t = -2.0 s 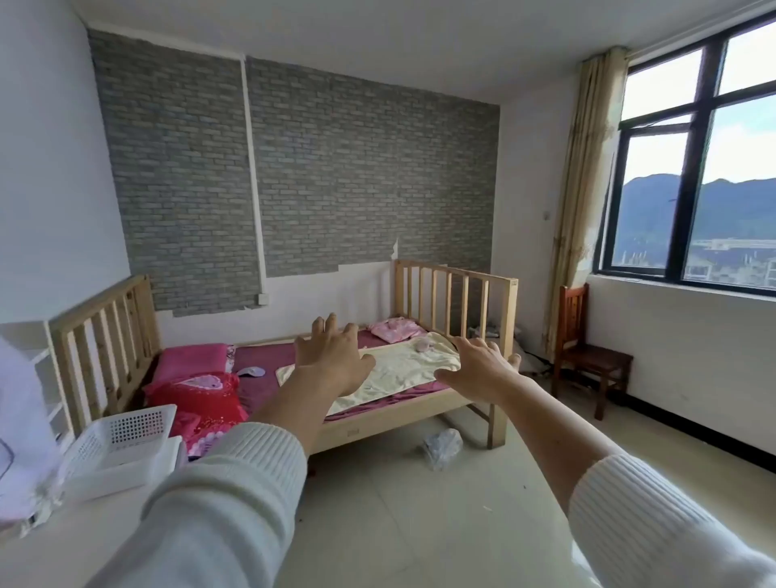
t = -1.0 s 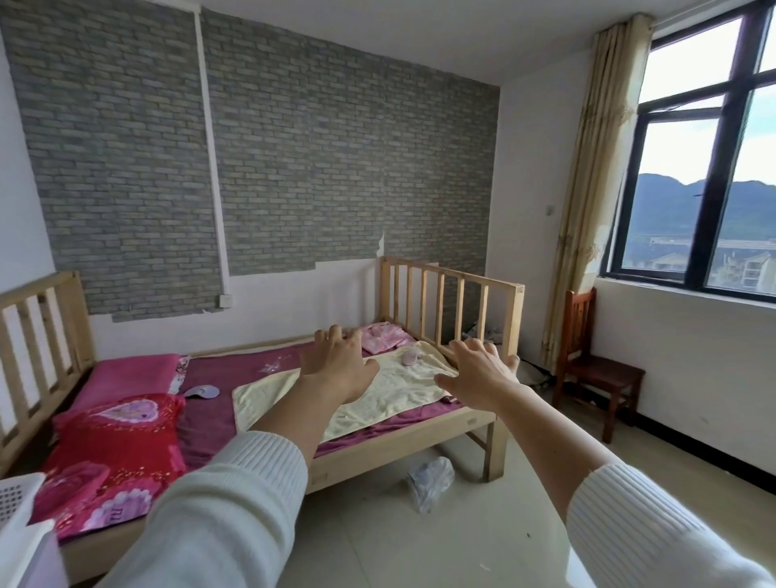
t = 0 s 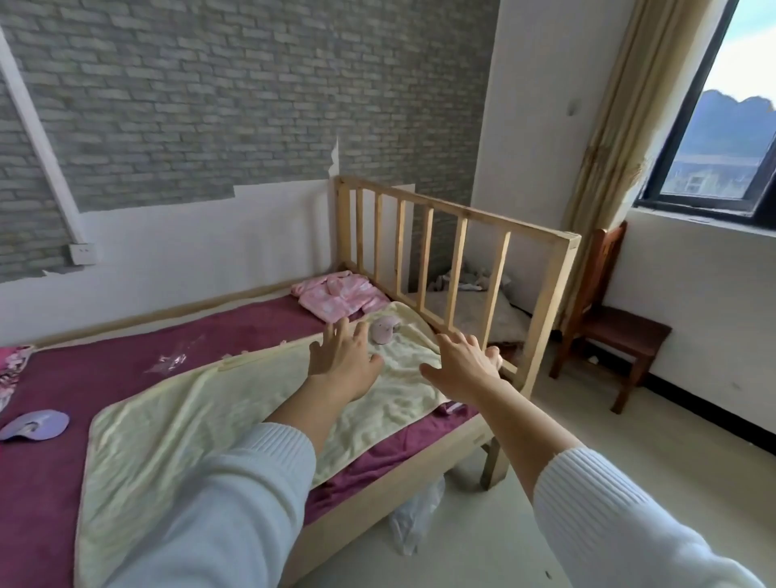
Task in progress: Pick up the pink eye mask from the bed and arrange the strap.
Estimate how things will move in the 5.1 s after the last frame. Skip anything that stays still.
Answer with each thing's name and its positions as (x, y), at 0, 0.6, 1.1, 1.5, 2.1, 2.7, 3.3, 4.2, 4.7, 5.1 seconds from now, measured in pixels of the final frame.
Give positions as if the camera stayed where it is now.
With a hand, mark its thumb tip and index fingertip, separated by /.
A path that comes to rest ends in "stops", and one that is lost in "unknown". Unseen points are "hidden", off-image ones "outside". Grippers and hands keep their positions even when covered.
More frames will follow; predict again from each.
pink eye mask: (383, 330) (383, 330) (383, 330) (383, 330) (382, 318) (380, 301) (328, 311) (247, 318) (264, 313) (268, 309)
left hand: (376, 353)/(363, 324) (388, 306)/(379, 303) (379, 322)/(374, 323) (380, 336)/(372, 335) (380, 320)/(367, 316) (375, 296)/(371, 297) (323, 316)/(319, 313) (239, 335)/(231, 327) (263, 323)/(255, 315) (262, 304)/(263, 305)
right hand: (417, 364)/(434, 334) (415, 312)/(423, 306) (404, 321)/(409, 319) (400, 327)/(400, 324) (390, 311)/(382, 309) (391, 302)/(385, 304) (357, 323)/(353, 319) (295, 326)/(304, 315) (272, 303)/(266, 296) (272, 305)/(282, 301)

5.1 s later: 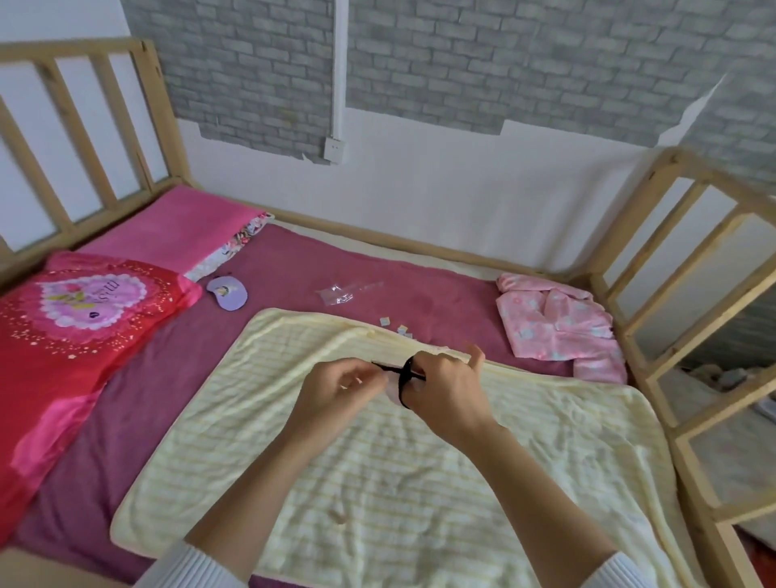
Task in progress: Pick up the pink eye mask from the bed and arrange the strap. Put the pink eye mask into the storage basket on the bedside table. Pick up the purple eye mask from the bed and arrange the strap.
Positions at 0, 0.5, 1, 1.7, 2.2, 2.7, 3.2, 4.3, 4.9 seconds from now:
pink eye mask: (394, 383) (257, 431) outside hidden outside hidden hidden hidden hidden
purple eye mask: (227, 291) (227, 291) (227, 291) (227, 291) (227, 291) (227, 291) (227, 291) (227, 291) (198, 276)
left hand: (385, 376)/(389, 376) (202, 413)/(206, 427) outside outside outside outside outside (180, 326)/(187, 316) (176, 302)/(174, 283)
right hand: (408, 375)/(424, 386) (280, 404)/(288, 419) outside outside outside outside outside (219, 311)/(235, 293) (221, 281)/(216, 278)

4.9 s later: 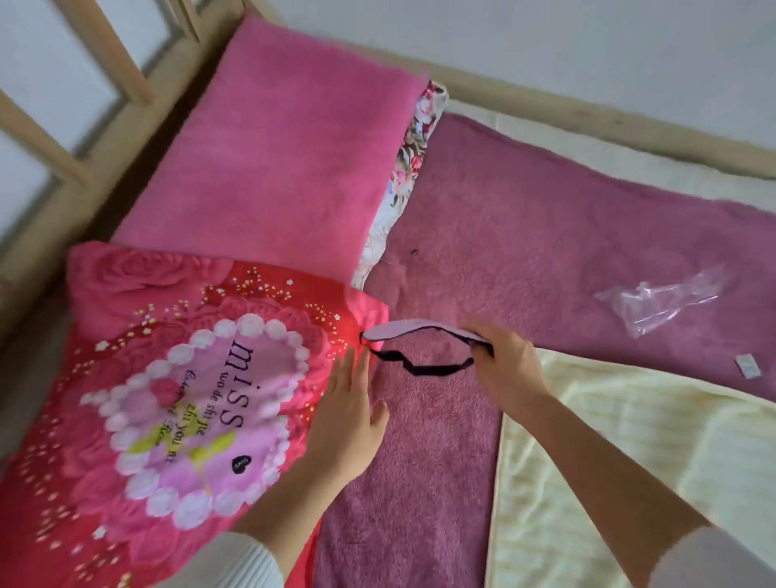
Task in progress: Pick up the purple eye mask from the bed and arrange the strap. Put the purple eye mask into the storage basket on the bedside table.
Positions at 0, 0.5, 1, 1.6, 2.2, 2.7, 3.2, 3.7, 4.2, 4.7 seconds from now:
purple eye mask: (422, 331) outside hidden hidden hidden hidden hidden hidden hidden hidden
left hand: (385, 396)/(363, 341) outside/(399, 551) unknown
right hand: (481, 345)/(456, 329) outside unknown

